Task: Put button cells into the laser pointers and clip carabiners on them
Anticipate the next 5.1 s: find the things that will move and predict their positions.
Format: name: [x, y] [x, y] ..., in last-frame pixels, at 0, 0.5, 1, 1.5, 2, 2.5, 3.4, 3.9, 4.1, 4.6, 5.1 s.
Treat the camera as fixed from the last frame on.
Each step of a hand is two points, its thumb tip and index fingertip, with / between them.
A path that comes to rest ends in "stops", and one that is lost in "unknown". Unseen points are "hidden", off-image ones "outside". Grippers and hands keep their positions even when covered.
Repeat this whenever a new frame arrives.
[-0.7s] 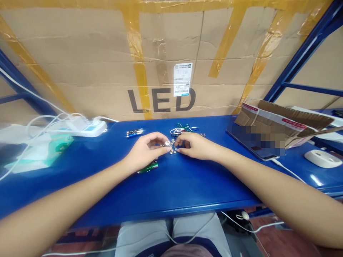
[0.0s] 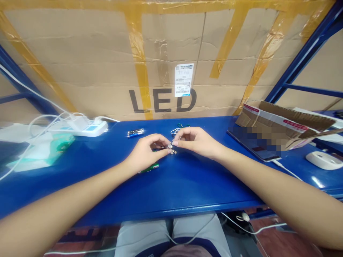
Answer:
button cell: hidden hidden hidden hidden hidden hidden [179, 164] [179, 164] [180, 166] [173, 145] [174, 144]
right hand: [172, 144]/[175, 143] [171, 149]/[174, 145] [178, 145]/[175, 143] [178, 147]/[177, 146] [179, 147]/[178, 147] [180, 145]/[178, 148] [172, 143]/[175, 146] [186, 177]/[181, 170] [181, 171]/[179, 168] [175, 147]/[176, 150] [172, 142]/[170, 141]

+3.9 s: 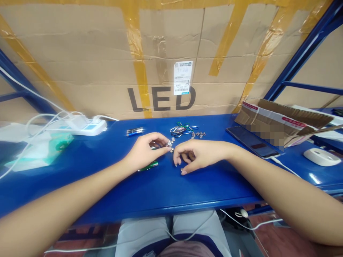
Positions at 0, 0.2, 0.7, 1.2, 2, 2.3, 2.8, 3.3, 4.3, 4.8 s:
button cell: [181, 168] [179, 164] [172, 143] [173, 142] [170, 144] hidden hidden hidden hidden hidden
right hand: [185, 175]/[180, 167] [180, 169]/[178, 165] [174, 145]/[175, 148] [171, 140]/[169, 139] [170, 149]/[169, 143] [170, 151]/[169, 145] [180, 132]/[177, 132] [183, 137]/[182, 137] [187, 144]/[188, 143] [190, 137]/[186, 142]

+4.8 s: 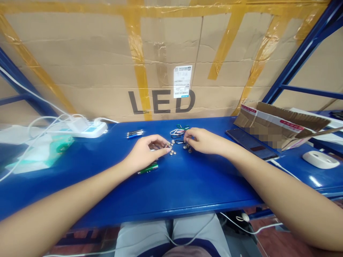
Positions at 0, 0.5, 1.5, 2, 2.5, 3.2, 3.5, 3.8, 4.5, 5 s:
red laser pointer: [161, 146] [161, 146] [162, 146] [161, 146] [162, 146] [164, 147] [164, 147] [162, 153] [160, 151] [164, 151]
metal end cap with chain: hidden hidden hidden [185, 145] [172, 141] [173, 144] [173, 145] [174, 153] [171, 147] [172, 147]
left hand: [173, 150]/[168, 146] [172, 150]/[168, 146] [173, 149]/[170, 145] [173, 148]/[170, 145] [173, 150]/[170, 145] [174, 150]/[175, 145] [174, 150]/[174, 151] [175, 157]/[174, 158] [171, 151]/[171, 149] [175, 154]/[172, 152]
right hand: [189, 140]/[186, 145] [181, 146]/[182, 145] [186, 140]/[177, 137] [186, 146]/[187, 145] [174, 141]/[171, 140] [174, 144]/[176, 149] [174, 147]/[177, 151] [175, 156]/[181, 159] [169, 144]/[178, 152] [173, 146]/[186, 155]

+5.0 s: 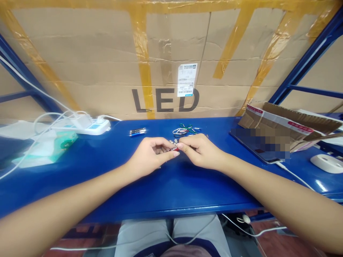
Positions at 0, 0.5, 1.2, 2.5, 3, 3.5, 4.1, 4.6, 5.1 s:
red laser pointer: [169, 150] [145, 133] hidden hidden [139, 134] stops
silver laser pointer: hidden [150, 145] [150, 145] [160, 140] [163, 146] stops
metal end cap with chain: [177, 146] [152, 134] hidden hidden hidden hidden hidden hidden hidden
button cell: hidden hidden hidden [178, 150] [178, 138] [178, 134] [175, 140] [174, 146] [173, 145]
left hand: [180, 154]/[176, 151] [151, 135]/[152, 135] [150, 136]/[146, 139] [171, 143]/[169, 138] [175, 147]/[174, 144] [174, 146]/[175, 141] [175, 148]/[173, 142] stops
right hand: [178, 145]/[191, 155] [186, 132]/[191, 137] [189, 143]/[186, 141] [180, 150]/[179, 153] [179, 138]/[180, 143] [179, 134]/[178, 135] [177, 143]/[172, 140] [176, 149]/[170, 146] [174, 151]/[169, 144]

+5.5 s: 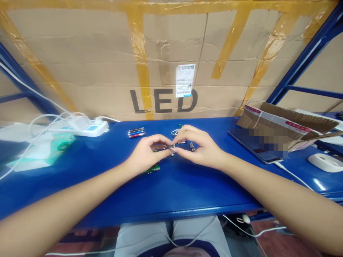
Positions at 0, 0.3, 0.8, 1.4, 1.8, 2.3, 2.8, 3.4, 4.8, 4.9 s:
button cell: hidden hidden [171, 153] [174, 145] [175, 141] [176, 141] [173, 149] [173, 148] [173, 148] hidden
right hand: [175, 148]/[173, 147] [176, 147]/[176, 145] [176, 155]/[172, 155] [176, 148]/[174, 146] [175, 141]/[174, 139] [175, 144]/[172, 140] [174, 152]/[169, 148] [178, 149]/[175, 150] [177, 148]/[174, 150] [178, 143]/[175, 144]

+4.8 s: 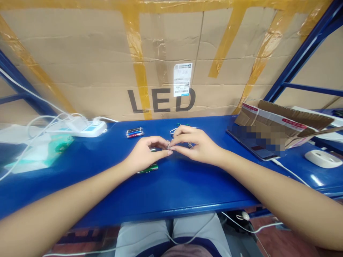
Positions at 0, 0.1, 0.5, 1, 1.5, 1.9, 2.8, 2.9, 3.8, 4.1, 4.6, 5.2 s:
silver laser pointer: [162, 148] [163, 146] [160, 143] [159, 144] [159, 144] [159, 144] [159, 145] [159, 145] [160, 148] [160, 148] [157, 141] [161, 145]
button cell: hidden hidden hidden hidden hidden hidden [173, 141] [173, 141] [169, 146] [168, 148] hidden hidden
left hand: [174, 152]/[171, 147] [173, 150]/[170, 146] [169, 148]/[165, 143] [169, 148]/[165, 143] [170, 149]/[166, 144] [170, 149]/[166, 145] [170, 150]/[166, 144] [170, 150]/[166, 145] [170, 152]/[169, 148] [170, 153]/[168, 149] [169, 146]/[165, 141] [170, 150]/[168, 146]
right hand: [173, 147]/[171, 149] [175, 142]/[172, 143] [180, 140]/[172, 138] [176, 141]/[173, 139] [175, 141]/[175, 141] [175, 143]/[174, 142] [177, 140]/[176, 142] [176, 139]/[176, 141] [168, 147]/[169, 145] [167, 149]/[169, 146] [173, 150]/[170, 150] [174, 146]/[174, 149]

